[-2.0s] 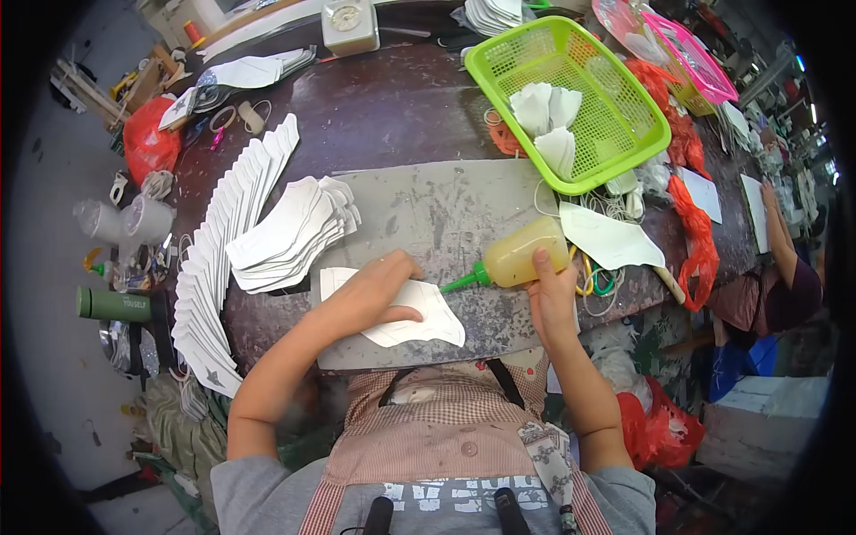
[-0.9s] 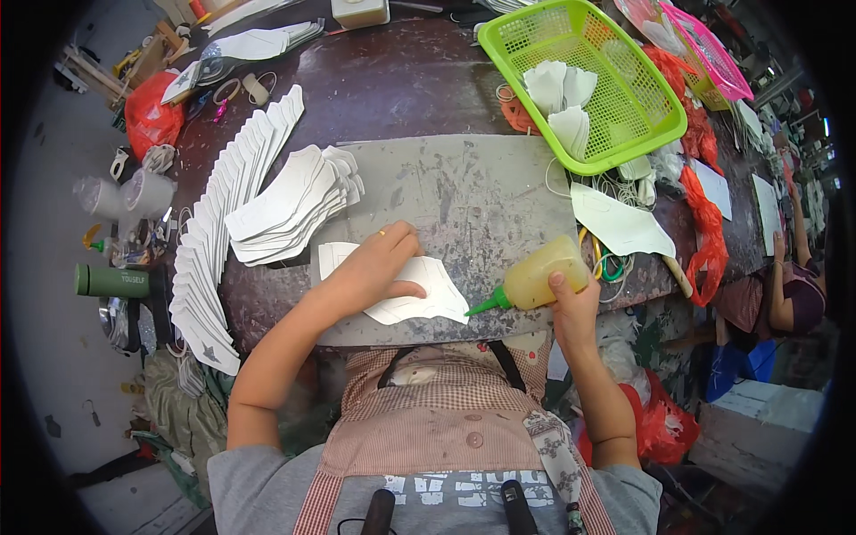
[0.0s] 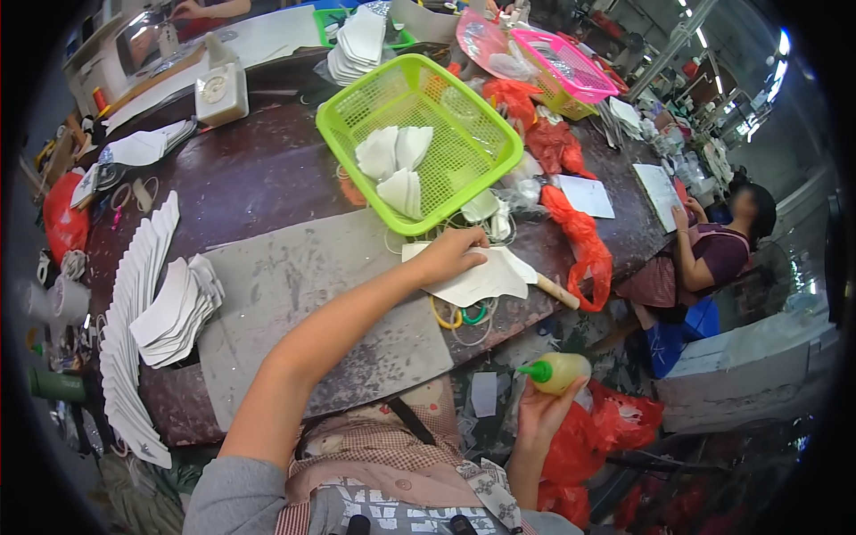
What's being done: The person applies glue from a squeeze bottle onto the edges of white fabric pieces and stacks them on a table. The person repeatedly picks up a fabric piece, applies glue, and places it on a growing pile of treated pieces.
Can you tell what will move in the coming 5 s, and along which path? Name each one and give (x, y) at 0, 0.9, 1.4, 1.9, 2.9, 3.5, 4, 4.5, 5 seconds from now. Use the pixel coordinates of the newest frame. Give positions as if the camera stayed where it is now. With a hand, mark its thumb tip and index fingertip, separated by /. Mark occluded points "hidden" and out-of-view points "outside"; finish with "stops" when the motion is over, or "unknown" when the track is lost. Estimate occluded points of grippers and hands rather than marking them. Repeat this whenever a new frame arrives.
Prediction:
glue squeeze bottle with green nozzle: (560, 373) (418, 320) (430, 321) (370, 300) (393, 354) (421, 354) (579, 377) (511, 353) (439, 321)
white fabric piece: (165, 304) (174, 302) (210, 346) (276, 363) (272, 367) (276, 369) (456, 275) (462, 269) (462, 269)
left hand: (484, 260)/(483, 247) (183, 303)/(163, 277) (193, 338)/(190, 312) (298, 372)/(287, 338) (296, 370)/(281, 341) (286, 363)/(270, 343) (476, 255)/(469, 240) (318, 307)/(326, 279) (163, 290)/(154, 290)
right hand: (584, 381)/(567, 360) (444, 323)/(428, 300) (465, 317)/(436, 299) (381, 293)/(381, 281) (400, 347)/(404, 330) (437, 347)/(434, 329) (600, 389)/(588, 366) (537, 357)/(518, 335) (470, 320)/(445, 299)

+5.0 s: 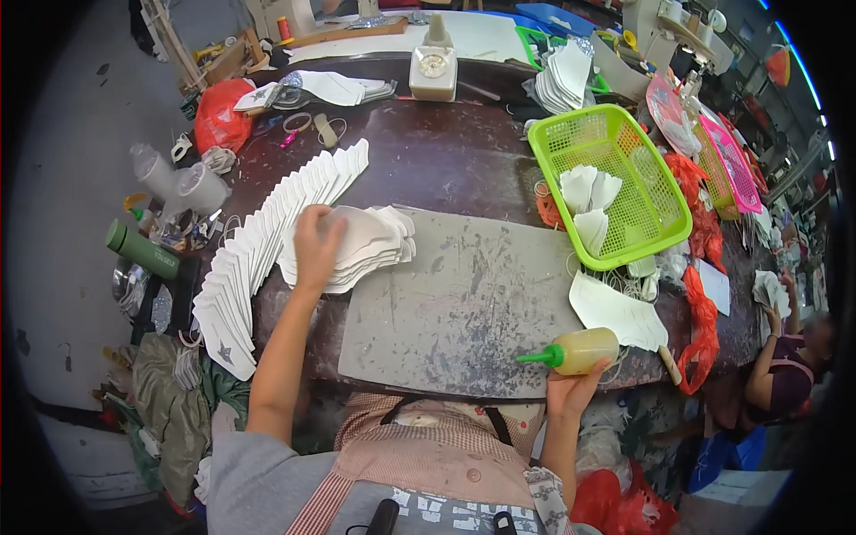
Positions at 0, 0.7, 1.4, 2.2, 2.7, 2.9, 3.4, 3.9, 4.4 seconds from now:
glue squeeze bottle with green nozzle: (582, 352) (528, 309) (534, 328) (561, 360) (557, 346) (550, 347) (529, 332) (569, 367) (639, 444)
white fabric piece: (337, 235) (416, 330) (416, 329) (416, 335) (413, 337) (413, 337) (413, 336) (415, 338) (606, 320)
left hand: (344, 220)/(331, 215) (438, 347)/(444, 312) (438, 347)/(442, 317) (431, 346)/(435, 321) (428, 347)/(430, 324) (431, 347)/(434, 324) (432, 347)/(444, 317) (429, 339)/(438, 316) (621, 311)/(625, 305)
right hand: (608, 359)/(592, 335) (541, 306)/(541, 296) (544, 323)/(545, 315) (579, 361)/(575, 346) (574, 344)/(571, 332) (569, 346)/(567, 332) (541, 333)/(545, 320) (594, 368)/(585, 350) (655, 458)/(650, 434)

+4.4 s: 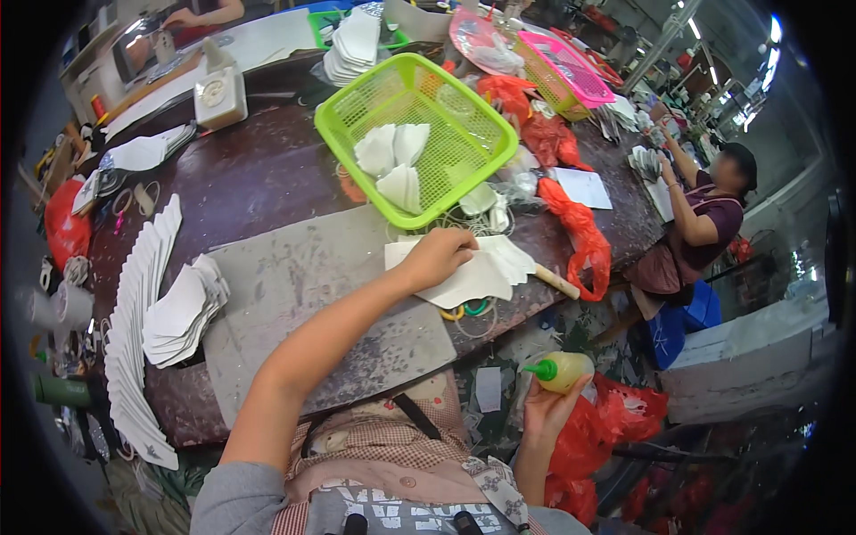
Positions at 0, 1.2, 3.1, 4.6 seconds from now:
glue squeeze bottle with green nozzle: (563, 372) (435, 311) (410, 341) (532, 354)
white fabric piece: (174, 304) (172, 307) (273, 394) (445, 260)
left hand: (471, 255)/(473, 247) (192, 293)/(174, 285) (297, 389)/(273, 365) (398, 310)/(406, 281)
right hand: (589, 378)/(571, 357) (465, 311)/(441, 290) (421, 339)/(418, 321) (558, 358)/(540, 339)

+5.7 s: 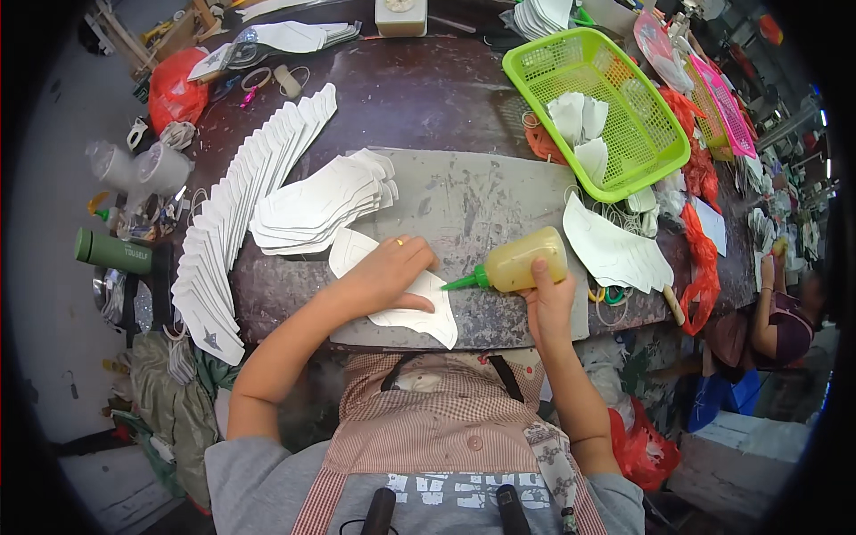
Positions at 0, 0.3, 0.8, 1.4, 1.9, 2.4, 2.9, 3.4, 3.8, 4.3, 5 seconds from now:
glue squeeze bottle with green nozzle: (522, 262) (521, 262) (528, 294) (538, 308) (661, 368) (646, 368) (561, 290) (554, 280) (528, 261) (535, 291) (541, 316)
white fabric piece: (396, 286) (396, 288) (397, 290) (392, 304) (597, 249) (590, 233) (598, 238) stops
white fabric piece: (312, 197) (312, 197) (312, 197) (312, 197) (312, 197) (312, 197) (308, 204) (401, 289) (400, 288) (402, 288) (398, 299)
left hand: (429, 309)/(431, 270) (431, 310)/(431, 269) (430, 308)/(431, 267) (423, 305)/(406, 265) (630, 248)/(630, 242) (615, 245)/(623, 225) (343, 192)/(331, 166) (432, 304)/(448, 274) (433, 306)/(455, 249) (432, 305)/(458, 243) (430, 305)/(429, 264)
right hand: (537, 258)/(533, 247) (532, 258)/(531, 246) (538, 290)/(539, 276) (551, 308)/(552, 291) (677, 385)/(671, 359) (664, 383)/(656, 358) (594, 301)/(576, 271) (577, 280)/(572, 260) (542, 258)/(540, 249) (547, 289)/(546, 274) (558, 316)/(554, 300)

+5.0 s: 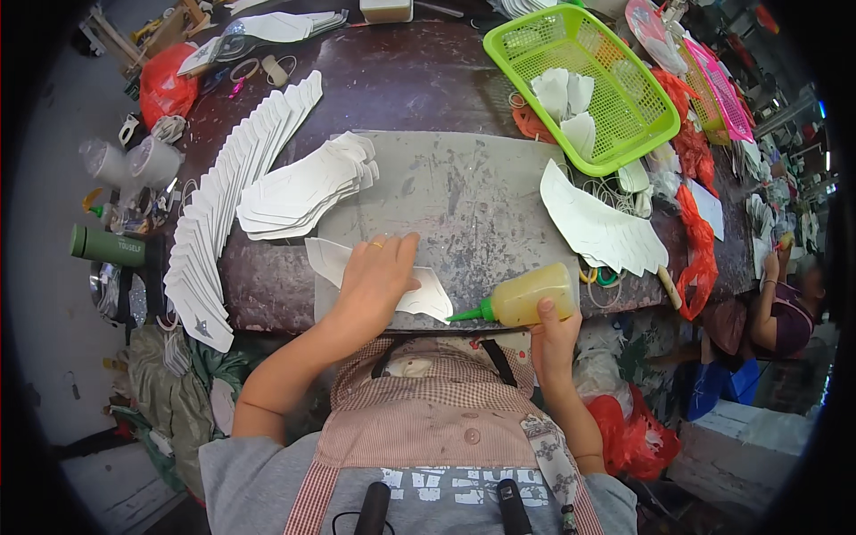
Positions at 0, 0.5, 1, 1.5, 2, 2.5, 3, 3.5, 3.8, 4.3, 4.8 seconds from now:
glue squeeze bottle with green nozzle: (530, 297) (636, 338) (633, 350) (545, 275) (540, 265) (537, 254) (519, 245) (526, 278) (534, 307) (536, 282) (639, 350)
white fabric piece: (383, 280) (534, 241) (562, 207) (574, 209) (574, 209) (574, 209) (574, 209) (574, 209) (574, 209) (574, 209) hidden
white fabric piece: (300, 181) (300, 181) (300, 181) (294, 189) (294, 188) (393, 264) (392, 264) (392, 264) (381, 287) (382, 286) (569, 215)
left hand: (415, 286)/(413, 244) (555, 234)/(548, 221) (583, 211)/(588, 198) (327, 181)/(315, 156) (311, 182)/(300, 161) (421, 282)/(428, 249) (423, 284)/(428, 254) (423, 283)/(429, 253) (405, 283)/(395, 254) (403, 280)/(391, 251) (597, 222)/(600, 213)
right hand: (546, 296)/(543, 280) (657, 353)/(647, 329) (655, 366)/(644, 342) (578, 276)/(556, 254) (570, 269)/(545, 249) (556, 253)/(551, 240) (531, 242)/(531, 232) (537, 275)/(536, 263) (555, 312)/(548, 290) (550, 283)/(551, 268) (657, 367)/(650, 341)

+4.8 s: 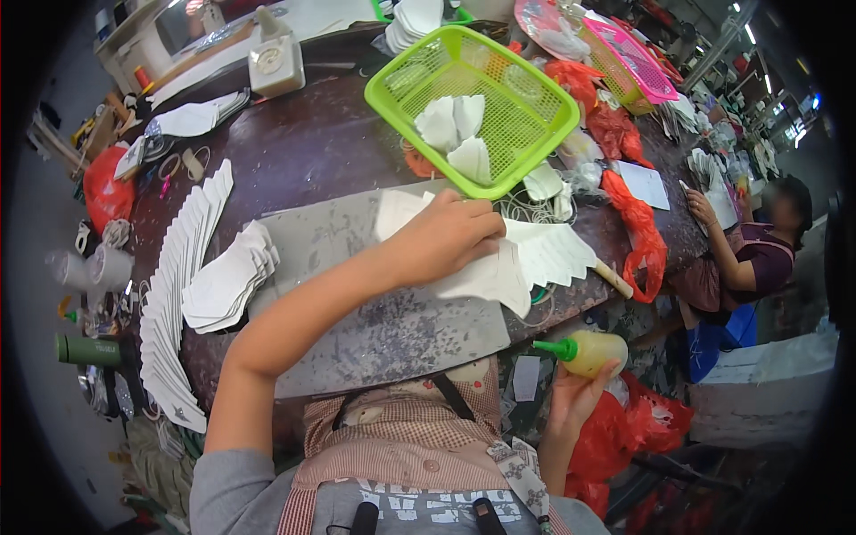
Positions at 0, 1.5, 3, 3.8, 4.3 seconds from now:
glue squeeze bottle with green nozzle: (591, 353) (499, 299) (430, 320) (443, 329) (604, 343)
white fabric piece: (457, 254) (478, 237) stops
white fabric piece: (225, 274) (267, 329) (300, 333) (304, 351) (418, 251)
left hand: (493, 251)/(494, 241) (289, 330)/(271, 292) (339, 351)/(331, 269) (334, 346)/(299, 298) (449, 249)/(445, 237)
right hand: (615, 365)/(602, 340) (527, 305)/(507, 281) (436, 316)/(441, 298) (451, 327)/(453, 310) (628, 353)/(613, 330)

